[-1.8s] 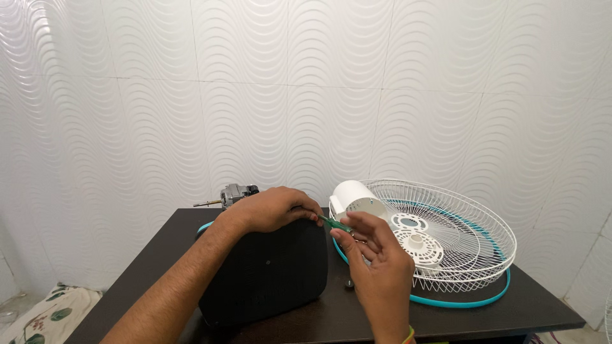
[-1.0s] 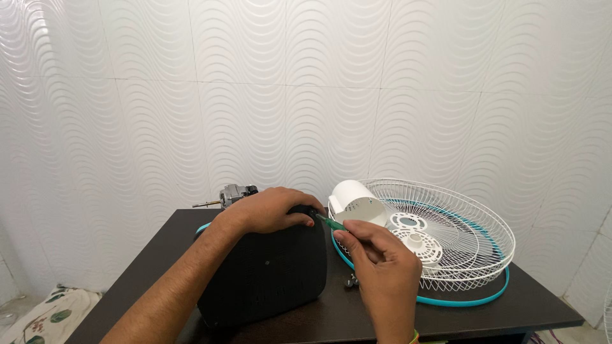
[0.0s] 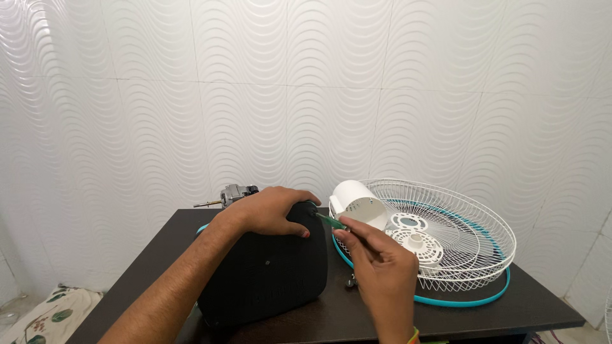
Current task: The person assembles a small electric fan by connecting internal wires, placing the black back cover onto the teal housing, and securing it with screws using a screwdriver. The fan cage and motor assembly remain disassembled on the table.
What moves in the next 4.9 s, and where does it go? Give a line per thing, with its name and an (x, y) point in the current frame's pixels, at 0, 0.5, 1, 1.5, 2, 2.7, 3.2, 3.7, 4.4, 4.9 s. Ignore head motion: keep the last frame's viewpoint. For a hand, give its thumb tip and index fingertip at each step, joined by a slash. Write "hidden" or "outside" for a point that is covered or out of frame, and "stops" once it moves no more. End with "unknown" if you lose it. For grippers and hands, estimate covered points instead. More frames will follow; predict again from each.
left hand: (307, 238)/(316, 203) (308, 239)/(316, 208) (307, 239)/(295, 220) (307, 242)/(296, 223) (308, 242)/(297, 222) (308, 242)/(295, 223) (308, 240)/(295, 221) (313, 226)/(293, 219) (311, 230)/(293, 222) (310, 231)/(294, 222)

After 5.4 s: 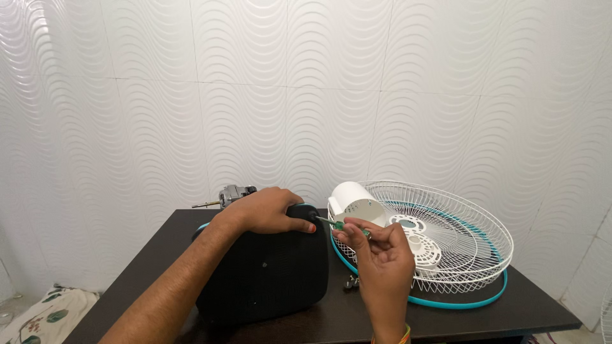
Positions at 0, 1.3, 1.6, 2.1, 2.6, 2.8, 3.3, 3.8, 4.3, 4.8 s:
left hand: (312, 233)/(294, 226) (312, 243)/(295, 223) (313, 242)/(296, 221) (312, 240)/(314, 205) (305, 248)/(315, 212) (305, 248)/(315, 212) (305, 247)/(311, 212) stops
right hand: (353, 229)/(363, 234) (348, 237)/(348, 217) (345, 239)/(344, 218) (345, 238)/(349, 220) (340, 238)/(344, 230) (339, 241)/(340, 222) (335, 235)/(342, 223) (335, 237)/(344, 222) (337, 236)/(340, 214) (341, 237)/(339, 213)

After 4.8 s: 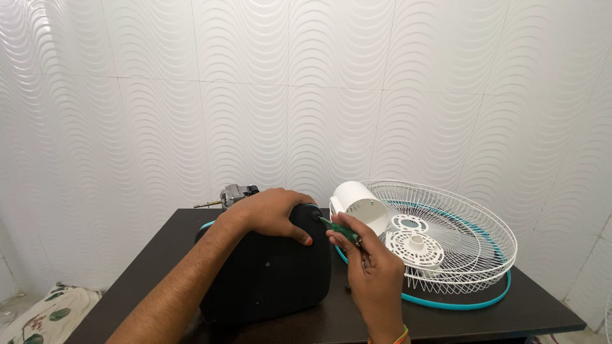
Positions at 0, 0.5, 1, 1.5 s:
right hand: (344, 237)/(342, 214) (334, 233)/(338, 217) (329, 233)/(337, 221) (336, 234)/(345, 219)

